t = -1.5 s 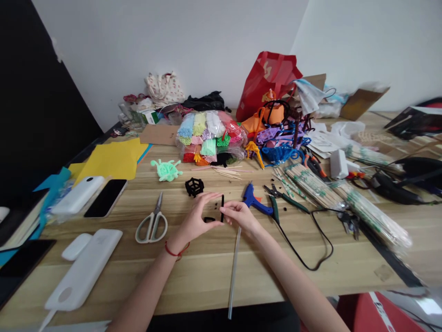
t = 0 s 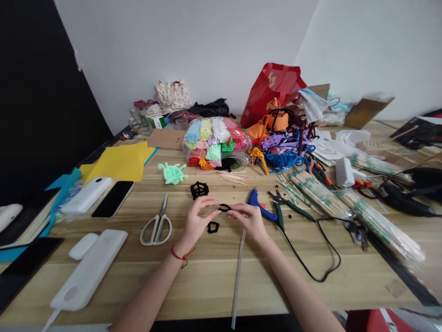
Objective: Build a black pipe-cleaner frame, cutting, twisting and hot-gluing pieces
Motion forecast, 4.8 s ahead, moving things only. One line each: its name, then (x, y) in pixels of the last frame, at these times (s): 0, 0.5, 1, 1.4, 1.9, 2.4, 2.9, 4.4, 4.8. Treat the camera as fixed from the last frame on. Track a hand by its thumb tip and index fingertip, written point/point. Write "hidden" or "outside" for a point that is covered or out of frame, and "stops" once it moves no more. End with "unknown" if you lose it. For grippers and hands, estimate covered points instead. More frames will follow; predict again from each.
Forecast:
left hand: (220, 211)/(214, 201) (212, 203)/(214, 204) (215, 205)/(218, 218) (217, 206)/(214, 215) (217, 208)/(213, 216) stops

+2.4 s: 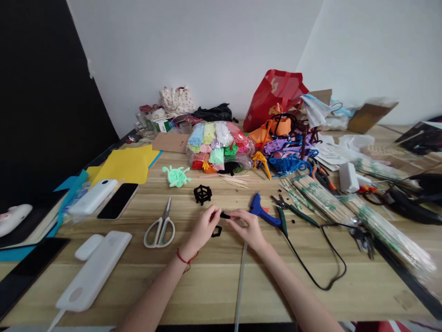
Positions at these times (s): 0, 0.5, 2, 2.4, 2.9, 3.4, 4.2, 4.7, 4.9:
left hand: (221, 213)/(218, 220) (220, 213)/(216, 220) (220, 213)/(219, 220) (222, 214)/(220, 220) (222, 214)/(220, 218) (219, 209)/(221, 215) (225, 219)/(226, 225) stops

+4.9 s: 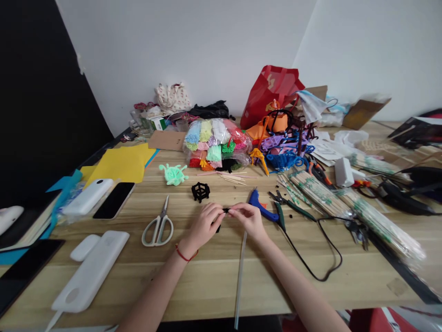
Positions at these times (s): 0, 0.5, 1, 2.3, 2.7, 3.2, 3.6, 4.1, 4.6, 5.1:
short black pipe-cleaner piece: (226, 210) (225, 211) (226, 212) (227, 212) (227, 212) (224, 211) (222, 212) (209, 201) (205, 198) (205, 198)
green-handled wire cutters: (283, 203) (283, 203) (283, 203) (283, 203) (283, 203) (284, 204) (284, 204) (271, 192) (221, 214) (215, 220)
left hand: (224, 216)/(226, 219) (223, 216)/(224, 219) (224, 217)/(224, 220) (224, 217)/(226, 220) (225, 218)/(226, 223) (221, 217)/(223, 222) (223, 217)/(222, 221) (207, 201)/(209, 213) (202, 198)/(205, 206) (203, 198)/(203, 209)
right hand: (230, 212)/(230, 212) (230, 212)/(231, 212) (229, 214)/(230, 215) (230, 213)/(230, 215) (230, 211)/(230, 214) (277, 208)/(292, 202) (278, 211)/(293, 205) (286, 194)/(259, 193) (225, 214)/(218, 207) (225, 227)/(206, 224)

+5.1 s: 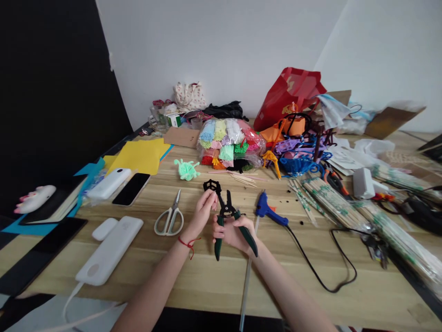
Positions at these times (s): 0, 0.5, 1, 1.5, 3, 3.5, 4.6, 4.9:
short black pipe-cleaner piece: (218, 195) (222, 195) (225, 199) (226, 204) (223, 202) (225, 203) (225, 200) (222, 197)
green-handled wire cutters: (229, 216) (232, 212) (235, 210) (231, 213) (230, 216) (231, 215) (232, 218) (242, 211)
left hand: (215, 195)/(215, 205) (223, 199)/(219, 209) (226, 202)/(223, 210) (228, 204)/(227, 204) (226, 206)/(223, 206) (226, 206)/(226, 203) (226, 205)/(226, 204) (222, 199)/(222, 200)
right hand: (236, 224)/(218, 219) (238, 222)/(220, 218) (238, 219)/(226, 215) (234, 228)/(220, 214) (232, 235)/(222, 224) (232, 232)/(220, 221) (227, 230)/(222, 223) (237, 219)/(229, 212)

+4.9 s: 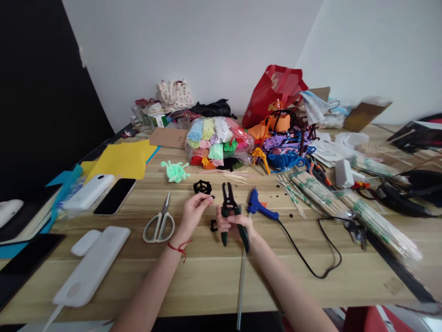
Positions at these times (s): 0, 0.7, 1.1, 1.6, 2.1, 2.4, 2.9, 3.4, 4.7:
small black pipe-cleaner loop: (214, 225) (214, 225) (216, 225) (221, 208) stops
short black pipe-cleaner piece: (212, 197) (216, 200) (214, 202) (219, 202) stops
green-handled wire cutters: (231, 211) (288, 199) (285, 197) stops
left hand: (213, 200)/(212, 200) (214, 202)/(216, 202) (210, 199)/(205, 198) (220, 206)/(217, 208) (219, 206)/(216, 207) (219, 204)/(216, 206) stops
right hand: (228, 220)/(220, 213) (282, 201)/(289, 189) (218, 219)/(217, 220) (223, 204)/(224, 203) (221, 205)/(222, 205) (221, 207)/(218, 206) (221, 207)/(220, 205) (220, 209)/(219, 207) (220, 206)/(218, 210)

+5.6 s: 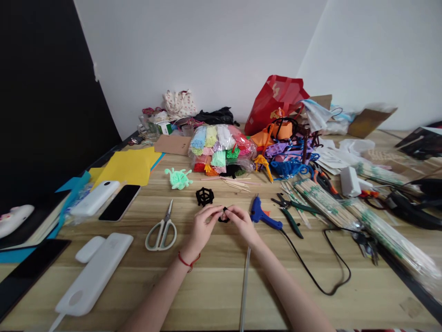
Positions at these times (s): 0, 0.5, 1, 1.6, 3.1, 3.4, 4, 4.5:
small black pipe-cleaner loop: (224, 217) (225, 218) (224, 224) stops
left hand: (221, 214)/(225, 209) (222, 215)/(226, 212) (222, 216)/(222, 223) (221, 217)/(222, 226) (221, 221)/(224, 224) (221, 220)/(224, 225) (222, 215)/(222, 220) (222, 216)/(222, 221)

